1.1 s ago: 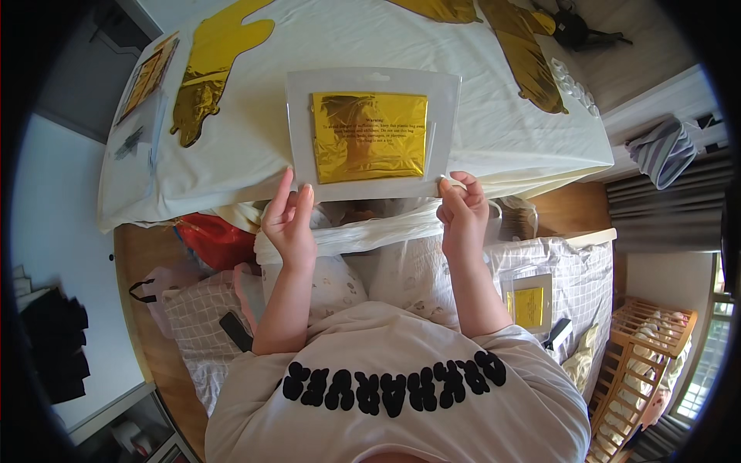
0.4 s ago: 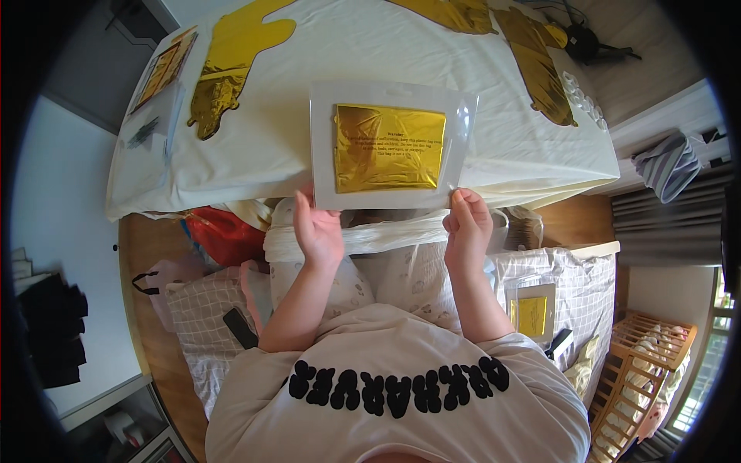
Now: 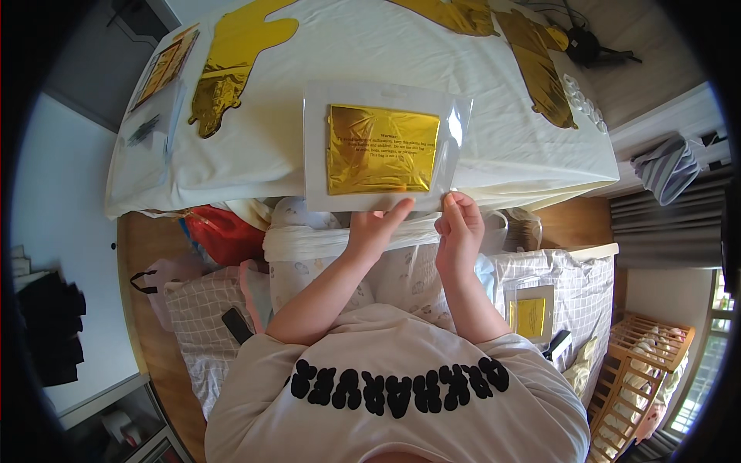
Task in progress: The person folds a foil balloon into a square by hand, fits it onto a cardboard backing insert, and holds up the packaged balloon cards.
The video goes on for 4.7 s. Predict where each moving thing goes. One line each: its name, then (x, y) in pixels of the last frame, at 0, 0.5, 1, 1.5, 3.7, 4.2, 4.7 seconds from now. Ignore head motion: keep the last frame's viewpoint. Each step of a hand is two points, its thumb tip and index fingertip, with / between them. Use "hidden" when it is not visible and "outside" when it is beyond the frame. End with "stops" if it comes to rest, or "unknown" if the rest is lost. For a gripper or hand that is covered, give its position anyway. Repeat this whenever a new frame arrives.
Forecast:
packaged gold foil balloon card: (383, 149) (379, 151) (438, 182) (490, 274) (558, 325) (575, 300) (567, 303)
left hand: (406, 202)/(402, 187) (339, 185)/(341, 166) (364, 203)/(379, 196) (431, 261)/(444, 266) unknown
right hand: (449, 198)/(449, 194) (450, 197)/(451, 192) (525, 187)/(523, 164) (528, 260)/(526, 252) (581, 322)/(579, 322) (593, 309)/(594, 308) (585, 309)/(585, 308)

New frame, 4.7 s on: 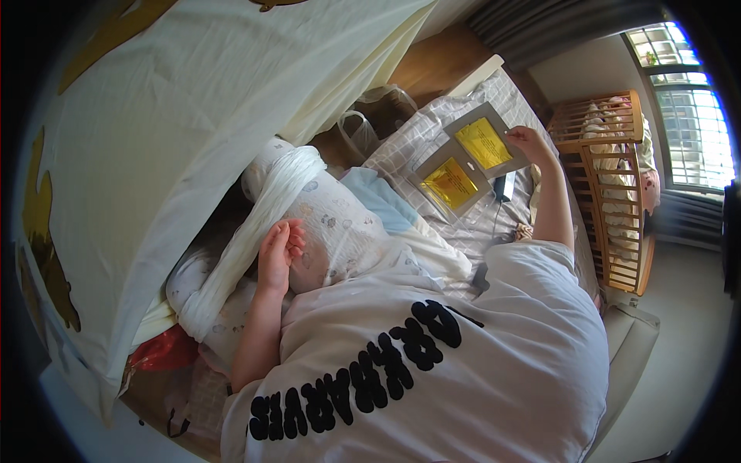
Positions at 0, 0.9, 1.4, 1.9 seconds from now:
packaged gold foil balloon card: (483, 142) (453, 191) (451, 190) (462, 164)
packaged gold foil balloon card: (452, 184) hidden hidden (458, 168)
right hand: (507, 137)/(506, 135) (481, 178)/(479, 176) (472, 186)/(475, 180) (486, 158)/(487, 154)

